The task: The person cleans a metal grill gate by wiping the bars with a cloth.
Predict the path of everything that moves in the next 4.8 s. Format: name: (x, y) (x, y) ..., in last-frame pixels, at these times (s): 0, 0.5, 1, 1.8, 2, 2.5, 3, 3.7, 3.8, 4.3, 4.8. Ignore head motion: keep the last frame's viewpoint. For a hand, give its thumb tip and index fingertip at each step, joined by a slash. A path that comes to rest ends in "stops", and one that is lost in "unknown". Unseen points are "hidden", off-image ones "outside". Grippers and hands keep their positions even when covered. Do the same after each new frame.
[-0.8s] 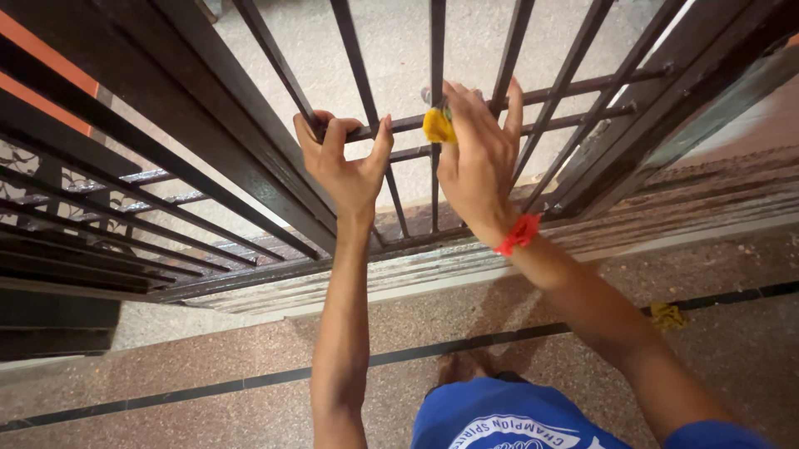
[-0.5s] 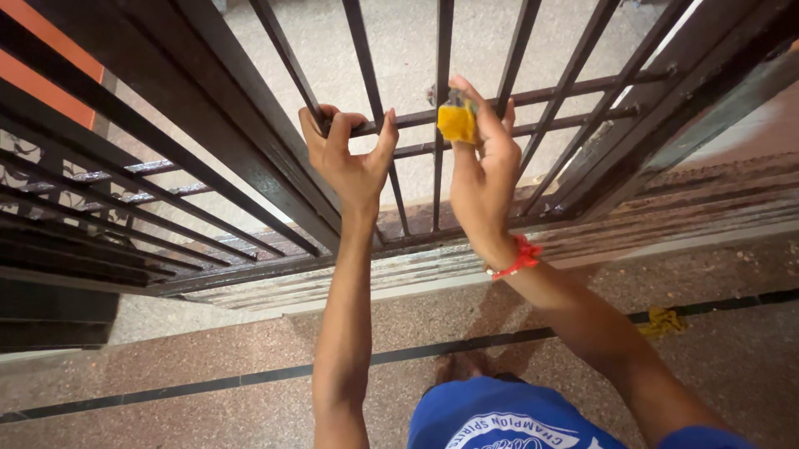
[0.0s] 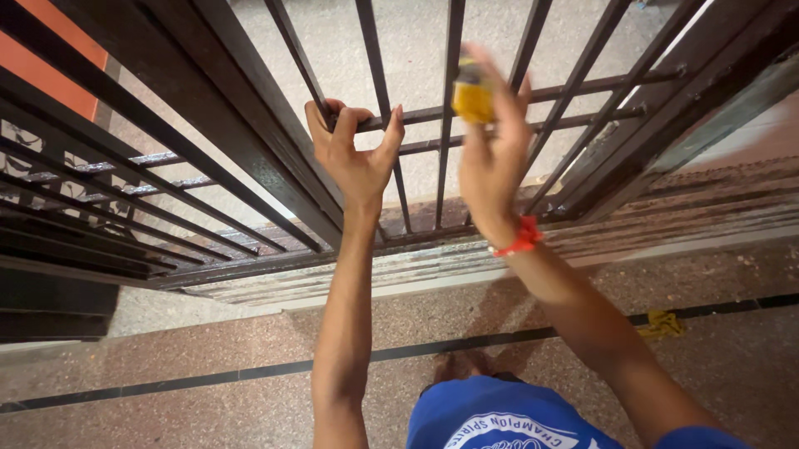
yellow patterned cloth: (472, 92) (484, 115) (478, 108) (470, 110) (487, 123) (467, 142) (463, 132) (460, 137) (467, 146) (464, 149) (461, 141)
right hand: (471, 101)/(473, 65) (487, 118)/(486, 83) (485, 116)/(477, 88) (472, 126)/(465, 81) (489, 121)/(482, 84) (486, 127)/(460, 93) (473, 102)/(461, 87) (486, 125)/(461, 99) (491, 131)/(462, 103) (489, 140)/(462, 103) (486, 134)/(457, 102)

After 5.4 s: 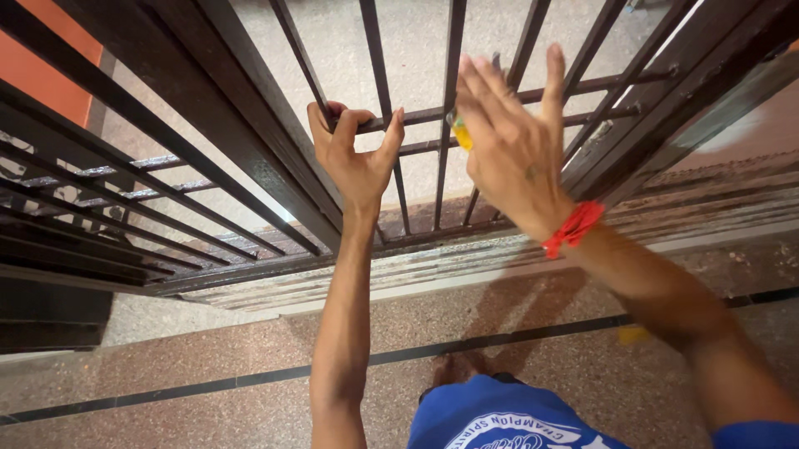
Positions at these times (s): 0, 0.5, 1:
yellow patterned cloth: (461, 128) (472, 112) hidden
right hand: (483, 110)/(461, 93) (485, 91)/(477, 76) (487, 91)/(480, 71)

